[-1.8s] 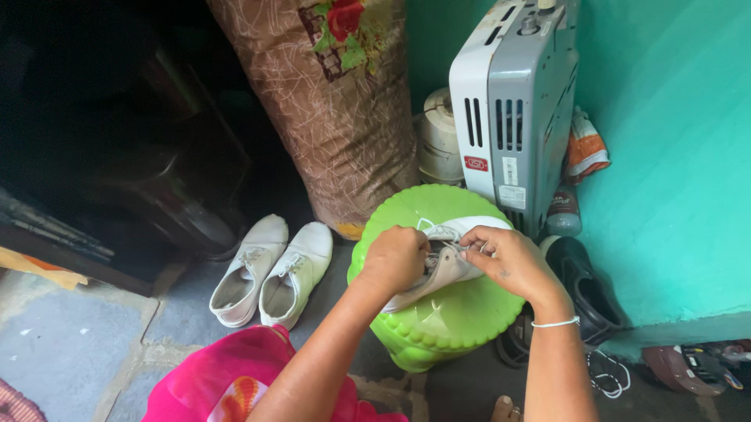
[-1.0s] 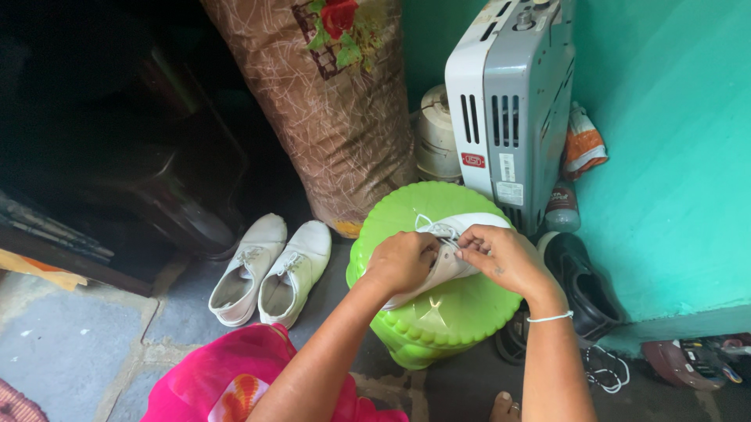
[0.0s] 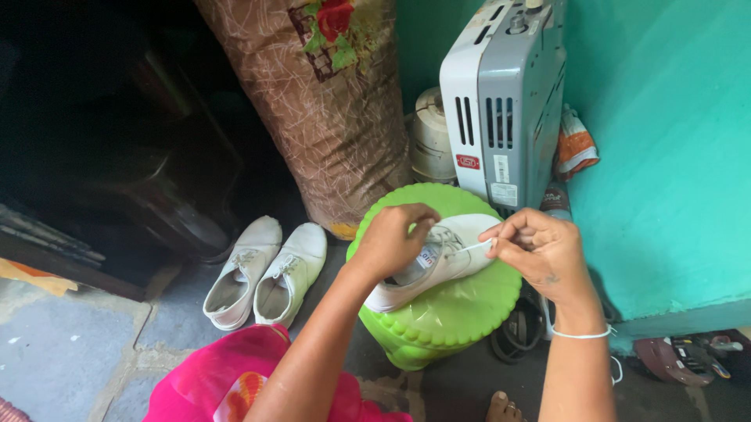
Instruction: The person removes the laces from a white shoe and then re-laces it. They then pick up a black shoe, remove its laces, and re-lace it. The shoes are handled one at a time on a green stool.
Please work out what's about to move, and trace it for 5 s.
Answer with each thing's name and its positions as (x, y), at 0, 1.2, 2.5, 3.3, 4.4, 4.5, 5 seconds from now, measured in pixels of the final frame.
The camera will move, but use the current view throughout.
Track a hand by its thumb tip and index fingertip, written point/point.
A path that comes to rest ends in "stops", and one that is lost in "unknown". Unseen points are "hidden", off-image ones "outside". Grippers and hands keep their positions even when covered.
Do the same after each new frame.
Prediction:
white lace-up shoe: (437, 258) (443, 252) (439, 271) stops
left hand: (431, 223)/(436, 217) (420, 216)/(424, 223) (453, 238)/(456, 245) (448, 251)/(450, 247) (444, 250)/(437, 246) (441, 250)/(432, 247) (423, 250)/(420, 246)
right hand: (499, 245)/(504, 242) (523, 220)/(525, 220) (489, 238)/(483, 244) (471, 247)/(468, 245) (483, 251)/(476, 248) (485, 250)/(479, 248) (486, 254)/(481, 254)

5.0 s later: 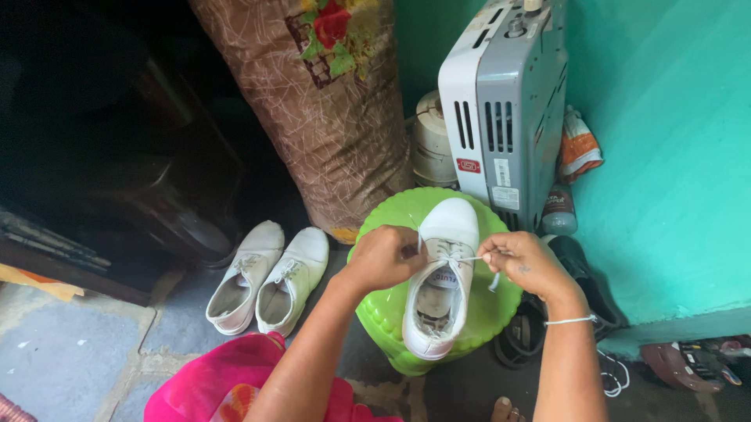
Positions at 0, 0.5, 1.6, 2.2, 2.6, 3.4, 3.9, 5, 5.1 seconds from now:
white lace-up shoe: (440, 277) (439, 276) (440, 278) (442, 277) (441, 278) (445, 276) (447, 274) (445, 262) (444, 262)
white shoelace: (449, 256) (449, 255) (451, 253) (451, 254) (454, 254) (461, 255) (457, 246) (450, 233) (450, 233)
left hand: (422, 257)/(419, 252) (416, 268)/(426, 258) (432, 257)/(429, 256) (431, 259)/(430, 256) (433, 260)/(430, 258) (446, 257)/(453, 255) (451, 241)/(453, 244) (451, 239)/(455, 231) (451, 237)/(453, 231)
right hand: (486, 259)/(481, 259) (475, 281)/(478, 271) (469, 266)/(472, 263) (470, 271)/(472, 265) (471, 265)/(474, 266) (484, 262)/(480, 262) (468, 242)/(466, 244) (459, 239)/(455, 233) (458, 241)/(454, 235)

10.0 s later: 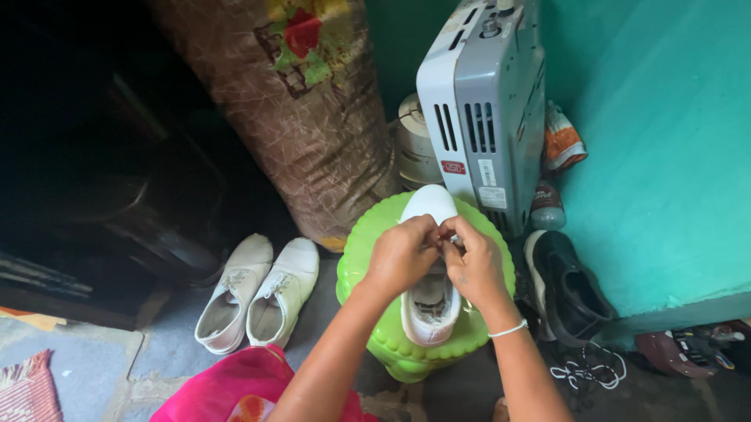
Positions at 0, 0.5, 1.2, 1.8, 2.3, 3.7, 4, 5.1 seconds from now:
left hand: (434, 247)/(431, 236) (436, 245)/(433, 238) (431, 243)/(426, 241) (427, 245)/(422, 243) (427, 245)/(417, 245) (443, 240)/(443, 230) (442, 242)/(441, 236) (431, 262)/(429, 251)

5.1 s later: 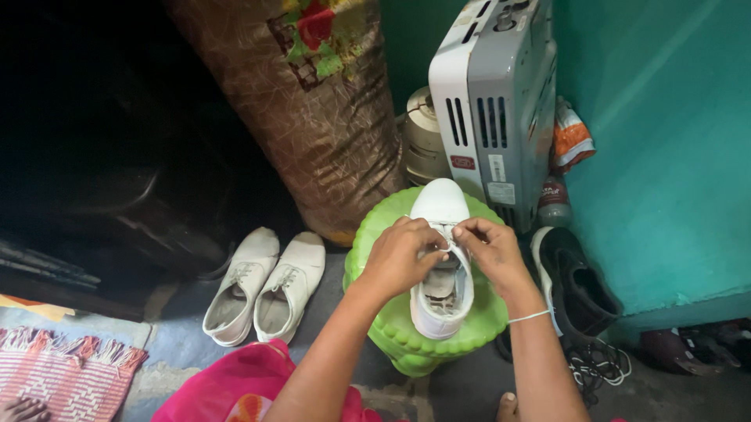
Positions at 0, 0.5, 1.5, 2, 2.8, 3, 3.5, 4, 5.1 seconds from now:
left hand: (444, 258)/(442, 247) (441, 263)/(434, 257) (444, 234)/(448, 233) (441, 236)/(445, 236) (456, 266)/(452, 239) (446, 246)/(444, 237) (437, 253)/(442, 246) (441, 253)/(453, 239) (439, 243)/(435, 244)

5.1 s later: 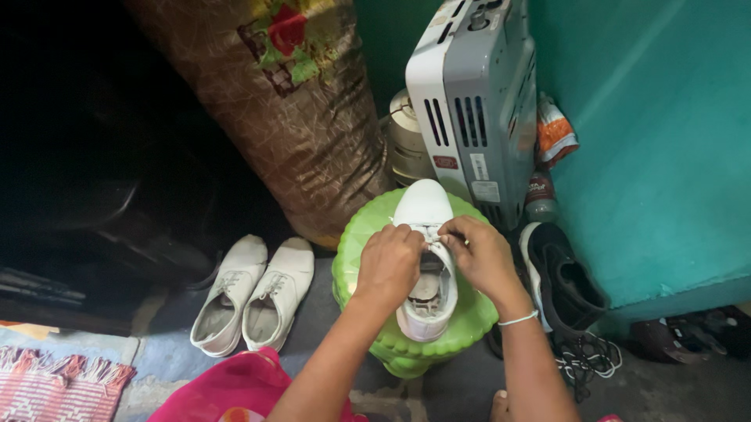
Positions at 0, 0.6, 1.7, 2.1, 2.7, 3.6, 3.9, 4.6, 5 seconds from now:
white lace-up shoe: (426, 260) (427, 260) (228, 279) (194, 289) stops
white shoelace: (431, 236) (430, 239) (218, 267) (182, 275) stops
black leather shoe: (561, 279) (561, 279) (561, 279) (561, 279) (557, 278) (499, 209) (433, 245) (453, 238) (463, 232)
left hand: (421, 247)/(418, 249) (431, 257)/(398, 215) (197, 282)/(194, 265) (361, 237)/(356, 218) (439, 257)/(426, 227) (407, 223)/(414, 216) (398, 263)/(386, 230) (437, 230)/(412, 240) (431, 231)/(409, 240)
right hand: (445, 241)/(444, 234) (475, 228)/(473, 209) (438, 202)/(437, 185) (506, 217)/(507, 205) (581, 290)/(571, 295) (468, 246)/(475, 230) (402, 274)/(423, 253) (577, 259)/(568, 265) (548, 326)/(547, 327)

